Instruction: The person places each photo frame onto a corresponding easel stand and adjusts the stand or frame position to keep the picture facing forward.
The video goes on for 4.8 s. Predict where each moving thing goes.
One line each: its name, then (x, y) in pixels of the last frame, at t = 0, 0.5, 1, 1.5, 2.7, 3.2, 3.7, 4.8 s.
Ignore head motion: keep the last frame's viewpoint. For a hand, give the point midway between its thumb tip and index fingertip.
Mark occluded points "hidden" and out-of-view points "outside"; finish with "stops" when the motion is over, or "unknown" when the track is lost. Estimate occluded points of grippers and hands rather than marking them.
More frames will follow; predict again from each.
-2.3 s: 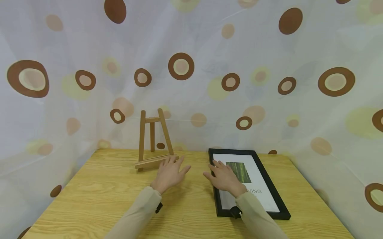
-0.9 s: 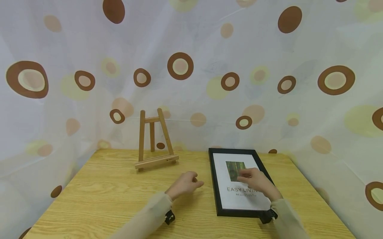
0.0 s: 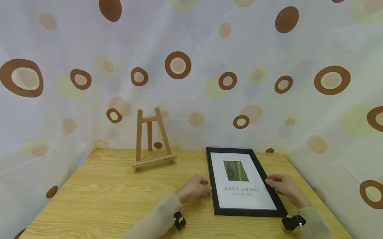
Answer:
black photo frame: (241, 177) (241, 177) (240, 177) (240, 177) (229, 175) (223, 167) (217, 158) (200, 144)
left hand: (214, 184) (213, 184) (213, 184) (212, 184) (204, 184) (197, 178) (191, 172) (175, 166)
right hand: (268, 176) (274, 186) (275, 187) (273, 188) (265, 188) (257, 182) (251, 175) (233, 165)

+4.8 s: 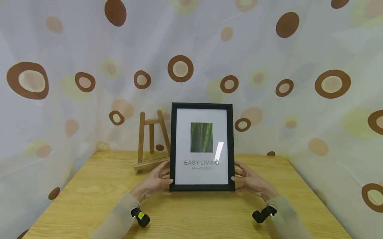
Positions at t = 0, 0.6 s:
black photo frame: (202, 146) (192, 142)
left hand: (177, 168) (169, 165)
right hand: (234, 167) (224, 164)

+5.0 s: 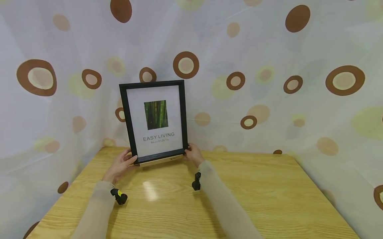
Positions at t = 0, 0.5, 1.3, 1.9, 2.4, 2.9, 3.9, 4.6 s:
black photo frame: (157, 123) (157, 123) (159, 124) (165, 126) (171, 127) (176, 127) (190, 126) (196, 126)
wooden easel stand: (158, 138) (158, 139) (160, 140) (166, 141) (172, 142) (176, 142) (189, 142) (195, 142)
left hand: (143, 150) (143, 151) (143, 152) (148, 153) (153, 153) (157, 153) (169, 155) (174, 153)
right hand: (191, 146) (189, 148) (191, 150) (196, 152) (201, 155) (205, 156) (216, 157) (221, 157)

